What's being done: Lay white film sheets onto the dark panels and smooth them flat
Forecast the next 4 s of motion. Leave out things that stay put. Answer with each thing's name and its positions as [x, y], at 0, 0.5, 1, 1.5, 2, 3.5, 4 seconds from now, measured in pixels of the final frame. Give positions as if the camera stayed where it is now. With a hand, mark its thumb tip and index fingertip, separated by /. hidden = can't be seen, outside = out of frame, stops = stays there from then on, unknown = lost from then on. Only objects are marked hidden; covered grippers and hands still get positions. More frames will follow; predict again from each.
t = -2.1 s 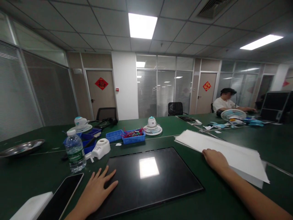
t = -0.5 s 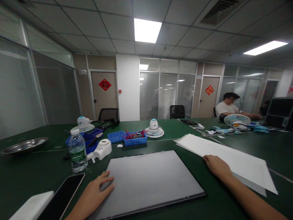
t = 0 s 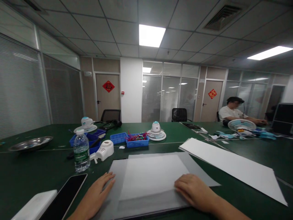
translucent film sheet: [193, 175] [151, 183] [150, 185] [150, 185] hidden hidden hidden
opaque white film sheet: [231, 163] [231, 163] [231, 166] [207, 165] [155, 182] [149, 182] [149, 182]
translucent film sheet: hidden hidden hidden [229, 164] [229, 164] hidden [157, 181]
left hand: [114, 181]/[115, 176] [113, 183]/[114, 173] [110, 182]/[114, 175] [111, 183]/[114, 176] [114, 185]/[115, 174] [111, 181]/[113, 177] [107, 187]/[112, 172]

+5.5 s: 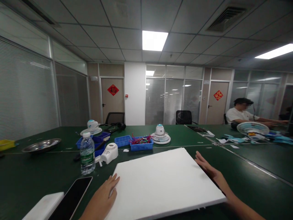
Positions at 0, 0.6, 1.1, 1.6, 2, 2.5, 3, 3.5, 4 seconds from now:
dark flat display panel: [163, 185] [161, 183] [157, 182] [162, 185] [170, 187] [219, 181] [229, 173] [226, 174] [222, 167]
opaque white film sheet: [163, 182] [160, 176] [156, 173] [161, 181] [169, 177] [205, 168] [229, 162] hidden hidden
translucent film sheet: [163, 181] [160, 175] [157, 173] [162, 180] [170, 176] [203, 167] [228, 161] hidden hidden
left hand: [116, 191]/[120, 178] [112, 190]/[119, 179] [113, 188]/[120, 176] [117, 193]/[127, 182] [118, 187]/[118, 168] [113, 186]/[114, 176] [110, 188]/[113, 178] stops
right hand: [196, 177]/[192, 160] [202, 174]/[197, 167] [207, 175]/[206, 168] [193, 199]/[184, 194] [205, 189]/[193, 186] [237, 181]/[230, 177] [242, 175]/[227, 166] [242, 169]/[230, 158] [231, 151]/[231, 148]

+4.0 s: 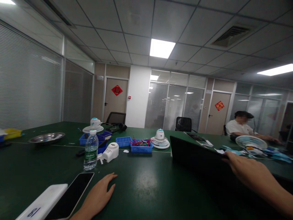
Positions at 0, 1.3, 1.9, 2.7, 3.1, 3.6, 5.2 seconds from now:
dark flat display panel: [217, 174] [156, 203] [155, 197] stops
translucent film sheet: hidden [220, 184] [224, 189] [180, 183] [161, 185] [158, 189] [158, 189]
translucent film sheet: hidden [220, 165] [220, 165] [220, 165] [220, 165] [220, 165] [190, 185]
left hand: [114, 184]/[117, 176] [115, 174]/[118, 170] [124, 187]/[125, 178] [124, 184]/[124, 178] [126, 191]/[126, 177] [125, 189]/[123, 180] [124, 190]/[125, 179]
right hand: [227, 160]/[226, 158] [177, 217]/[176, 209] [201, 178]/[203, 174] [178, 198]/[175, 188] [181, 191]/[176, 178] [212, 178]/[216, 173] [179, 197]/[178, 199]

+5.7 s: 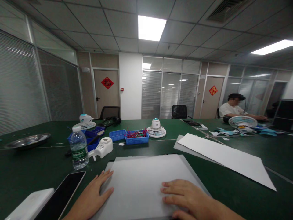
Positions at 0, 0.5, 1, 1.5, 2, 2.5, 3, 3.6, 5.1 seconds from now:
translucent film sheet: [216, 156] [216, 156] [216, 156] [216, 156] [216, 156] [216, 156] [216, 156] [225, 159] [149, 186]
opaque white film sheet: [226, 156] [226, 156] [226, 156] [226, 156] [231, 164] [204, 153] [151, 186] stops
translucent film sheet: [153, 186] [149, 187] [148, 187] [148, 188] [148, 188] [148, 188] hidden hidden hidden
left hand: [111, 187]/[112, 171] [106, 189]/[114, 173] [107, 186]/[112, 174] [110, 187]/[114, 175] [108, 188]/[112, 176] [108, 188]/[112, 176] [108, 190]/[111, 173] [110, 186]/[112, 179] [105, 190]/[112, 172]
right hand: [176, 217]/[162, 201] [188, 172]/[183, 169] [187, 177]/[180, 174] [205, 161]/[203, 153] [209, 162]/[209, 160] [199, 155]/[202, 159] [161, 215]/[168, 209] [207, 160]/[208, 157] unknown

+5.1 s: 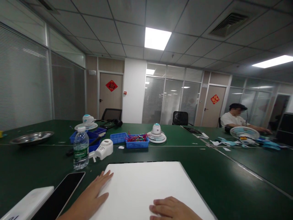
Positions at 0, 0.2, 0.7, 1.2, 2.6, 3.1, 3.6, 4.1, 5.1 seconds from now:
dark flat display panel: hidden hidden hidden hidden [151, 190] [153, 183] [153, 183] [158, 179] [230, 173]
translucent film sheet: [149, 191] [150, 190] [151, 189] [150, 189] [151, 185] [153, 179] [153, 178] [158, 171] hidden
opaque white film sheet: [147, 191] [147, 191] [147, 191] [147, 191] [151, 186] [153, 179] [153, 179] [158, 171] [209, 170]
left hand: [105, 191]/[112, 174] [109, 193]/[113, 175] [111, 197]/[117, 178] [111, 200]/[116, 178] [104, 179]/[111, 172] [112, 187]/[116, 175] [111, 187]/[118, 176] [110, 182]/[112, 168] [107, 183]/[109, 171]

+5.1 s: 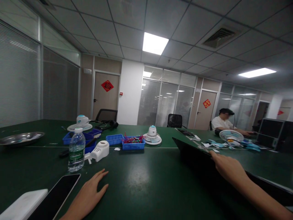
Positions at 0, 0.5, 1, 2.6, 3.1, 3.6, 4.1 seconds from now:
dark flat display panel: [217, 171] [204, 180] [143, 196] [147, 185] stops
translucent film sheet: hidden hidden [225, 170] [155, 179] [145, 183] stops
opaque white film sheet: [201, 169] [221, 168] stops
left hand: [107, 183]/[108, 172] [107, 180]/[108, 172] [106, 175]/[110, 174] [114, 181]/[112, 173] [113, 195]/[117, 182] [114, 192]/[116, 182] [116, 195]/[118, 185]
right hand: [219, 162]/[211, 155] [205, 164]/[199, 158] [160, 209]/[157, 195] [160, 209]/[156, 202] [166, 218]/[154, 198] [173, 215]/[162, 183] [189, 171]/[189, 159]

